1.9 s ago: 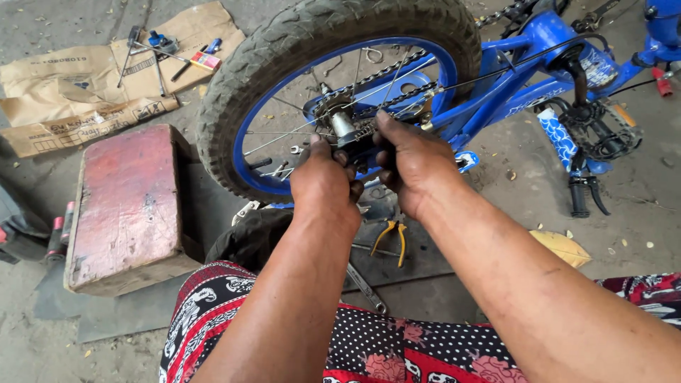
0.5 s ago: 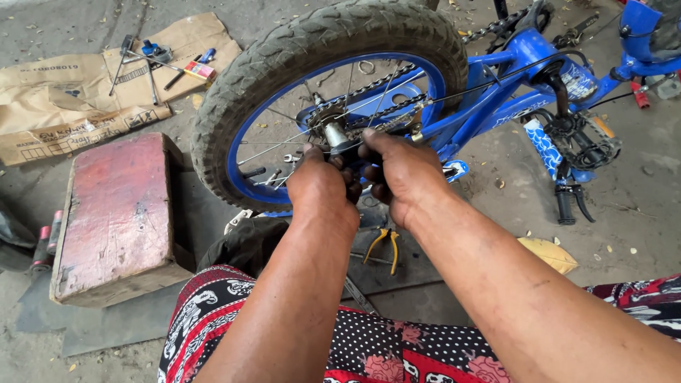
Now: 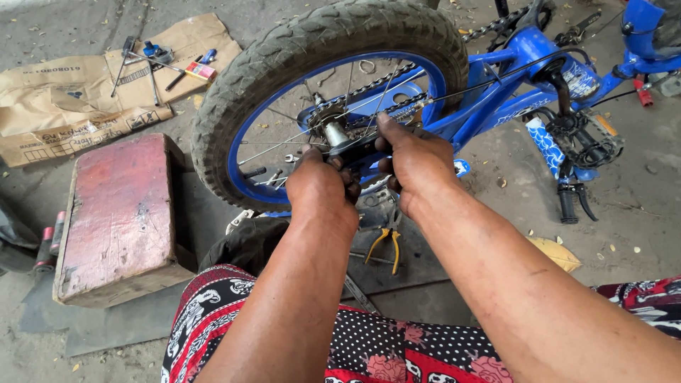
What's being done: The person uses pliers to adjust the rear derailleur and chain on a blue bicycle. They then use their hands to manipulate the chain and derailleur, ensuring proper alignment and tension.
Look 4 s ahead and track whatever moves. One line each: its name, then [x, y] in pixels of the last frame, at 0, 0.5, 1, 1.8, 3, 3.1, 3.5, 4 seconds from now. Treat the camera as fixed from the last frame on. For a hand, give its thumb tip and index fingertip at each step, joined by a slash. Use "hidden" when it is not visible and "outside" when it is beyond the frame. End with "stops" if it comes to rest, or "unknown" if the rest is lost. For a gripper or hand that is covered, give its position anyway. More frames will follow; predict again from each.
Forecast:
thin steel brake cable: [398, 115] [393, 117] [388, 117] [338, 154] [334, 162] stops
left hand: [305, 146]/[327, 152] [310, 143]/[331, 147] [325, 139]/[340, 142] [302, 166]/[313, 148] [299, 155]/[319, 144] [301, 157]/[320, 145] [296, 150]/[314, 158] [319, 139]/[334, 158]
right hand: [381, 117]/[382, 142] [368, 131]/[370, 152] [352, 152]/[355, 154] [349, 157]/[352, 163] [350, 166]/[353, 167] [349, 167]/[354, 166] [345, 158]/[348, 161] [341, 163]/[340, 169]

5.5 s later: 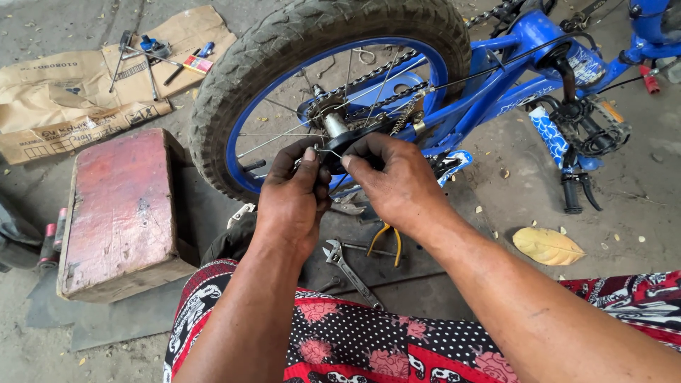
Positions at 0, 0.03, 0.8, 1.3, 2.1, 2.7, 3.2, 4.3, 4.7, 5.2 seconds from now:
thin steel brake cable: [331, 152] [331, 152] [332, 154] [339, 151] [339, 149] [357, 135] [356, 134] [395, 105] [386, 104] [385, 106]
small metal cable clamp bolt: [318, 149] [319, 149] hidden hidden hidden hidden hidden [377, 118] stops
left hand: [311, 152]/[318, 142] [311, 152]/[318, 142] [320, 152]/[324, 144] [331, 150]/[333, 160] [329, 150]/[331, 160] [316, 142]/[326, 146] [313, 145]/[321, 150] [370, 133]/[367, 127] [367, 128]/[360, 128] [365, 129]/[365, 129]
right hand: [346, 160]/[349, 160] [347, 160]/[349, 160] [347, 162]/[352, 160] [346, 155]/[352, 148] [346, 148]/[345, 163] [374, 125]/[370, 142] [382, 119]/[378, 135] [387, 117]/[382, 127] [388, 112]/[387, 128] [393, 103]/[390, 116]

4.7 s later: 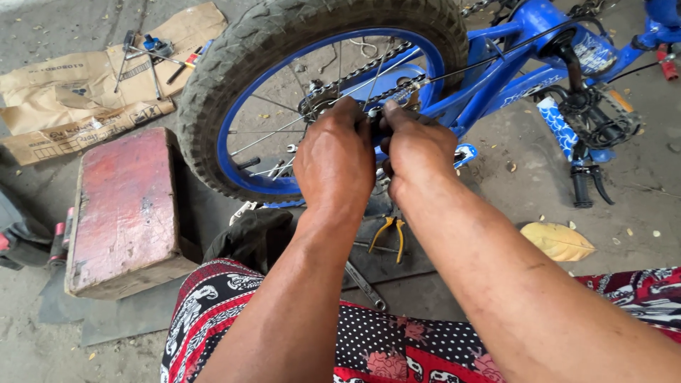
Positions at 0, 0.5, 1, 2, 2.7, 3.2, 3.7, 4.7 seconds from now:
left hand: [365, 121]/[359, 122] [363, 122]/[364, 122] [363, 126]/[359, 120] [360, 128]/[356, 123] [364, 131]/[364, 119] [363, 129]/[368, 117] [359, 127]/[364, 118] [364, 126]/[374, 111]
right hand: [388, 105]/[387, 121] [393, 96]/[391, 110] [393, 126]/[389, 129] [375, 112]/[375, 117] [377, 113]/[378, 118] [384, 117]/[377, 122] [378, 121]/[377, 122] [383, 119]/[378, 127]

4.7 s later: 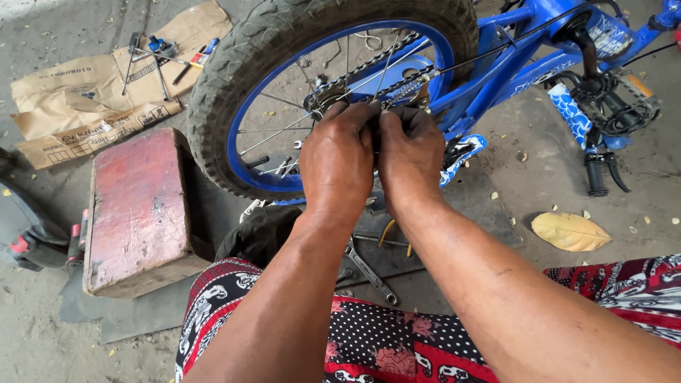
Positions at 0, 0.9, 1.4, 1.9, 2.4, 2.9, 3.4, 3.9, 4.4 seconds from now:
left hand: [368, 121]/[377, 104] [367, 124]/[373, 113] [367, 130]/[374, 109] [372, 125]/[375, 111] [374, 120]/[377, 110] [372, 115]/[367, 112] [370, 114]/[369, 106] [370, 112]/[358, 110] [369, 113]/[351, 115]
right hand: [388, 112]/[382, 120] [386, 113]/[384, 117] [382, 112]/[383, 115] [385, 111]/[389, 114] [386, 109]/[389, 110] [381, 108]/[386, 107] [382, 109]/[381, 108] [385, 110]/[391, 124] [387, 97]/[389, 114]

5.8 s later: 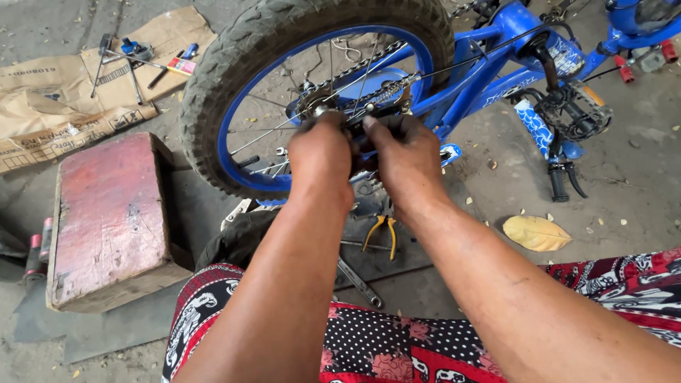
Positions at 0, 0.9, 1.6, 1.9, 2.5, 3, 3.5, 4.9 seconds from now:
thin steel brake cable: [360, 111] [366, 109] [367, 110] [378, 100] [375, 93] [366, 97] [369, 96] [371, 93]
small metal cable clamp bolt: [369, 107] [369, 107] [369, 107] [358, 118] [356, 109] [347, 113] [360, 106] [355, 104]
left hand: [333, 110]/[345, 119] [330, 121]/[352, 120] [329, 111]/[346, 115] [345, 108]/[353, 110] [347, 112]/[341, 119] [336, 113]/[338, 120] [336, 97]/[329, 95] [342, 111]/[341, 101]
right hand: [368, 119]/[368, 129] [358, 150]/[361, 138] [353, 157]/[345, 140] [363, 118]/[357, 129] [357, 111]/[355, 120] [348, 113]/[343, 120] [357, 117]/[349, 124] [351, 108]/[344, 118]

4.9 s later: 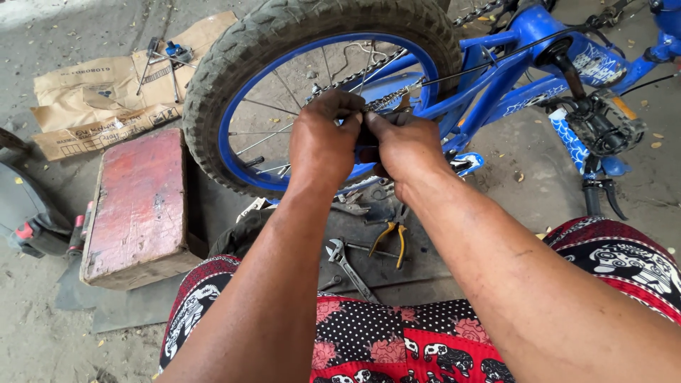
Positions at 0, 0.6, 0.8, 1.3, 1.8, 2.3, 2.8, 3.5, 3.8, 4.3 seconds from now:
left hand: [358, 116]/[359, 105] [360, 115]/[352, 96] [355, 118]/[353, 106] [364, 120]/[368, 110] [360, 107]/[354, 112] [361, 104]/[354, 106] [367, 106]/[361, 111] [364, 108]/[364, 110] [367, 107]/[365, 109] [371, 107]/[366, 111]
right hand: [368, 113]/[362, 122] [378, 112]/[371, 131] [391, 123]/[377, 127] [382, 120]/[376, 123] [372, 122]/[369, 120] [370, 115]/[369, 129] [371, 119]/[364, 128] [371, 117]/[370, 128] [374, 116]/[377, 126] [378, 116]/[372, 125]

